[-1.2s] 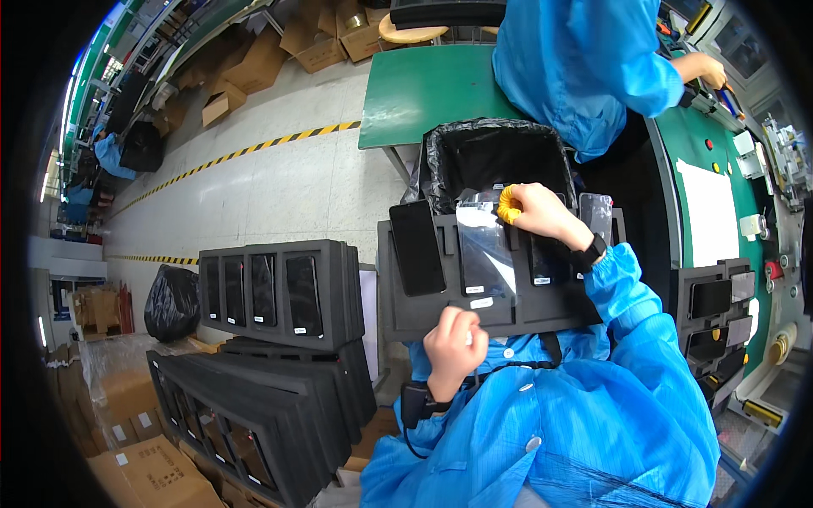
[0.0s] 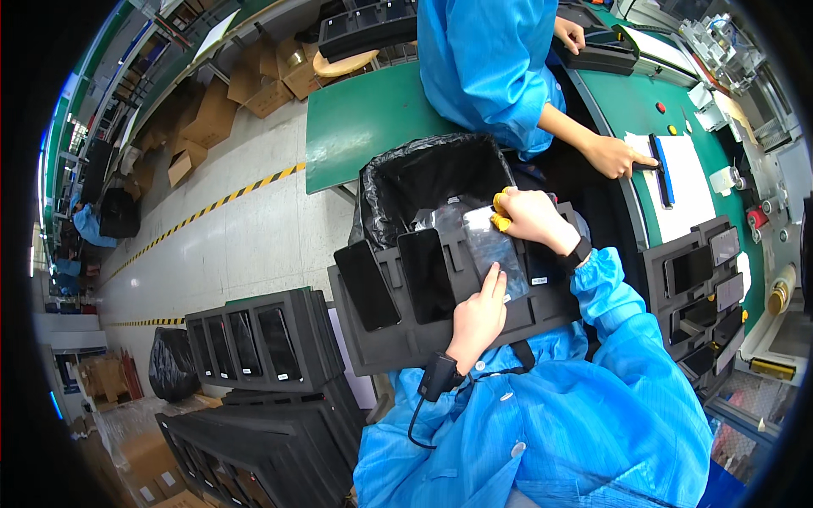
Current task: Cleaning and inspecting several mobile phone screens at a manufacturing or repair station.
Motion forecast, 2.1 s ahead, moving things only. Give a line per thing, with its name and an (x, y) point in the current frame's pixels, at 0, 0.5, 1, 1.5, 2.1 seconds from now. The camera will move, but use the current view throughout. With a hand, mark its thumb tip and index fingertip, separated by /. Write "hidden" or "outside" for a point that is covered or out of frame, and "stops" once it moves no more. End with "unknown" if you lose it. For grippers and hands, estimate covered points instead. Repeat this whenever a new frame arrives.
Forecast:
clear protective film: (493, 251) (491, 253) (533, 266) hidden hidden
clear protective film: (542, 258) (542, 258) (542, 258) (543, 230) (554, 297)
left hand: (500, 305)/(503, 275) (496, 304)/(499, 273) (544, 307)/(553, 286) (542, 288)/(545, 262) (526, 293)/(525, 287)
right hand: (498, 219)/(505, 211) (495, 224)/(499, 212) (562, 263)/(563, 258) (551, 206)/(555, 200) (576, 322)/(575, 299)

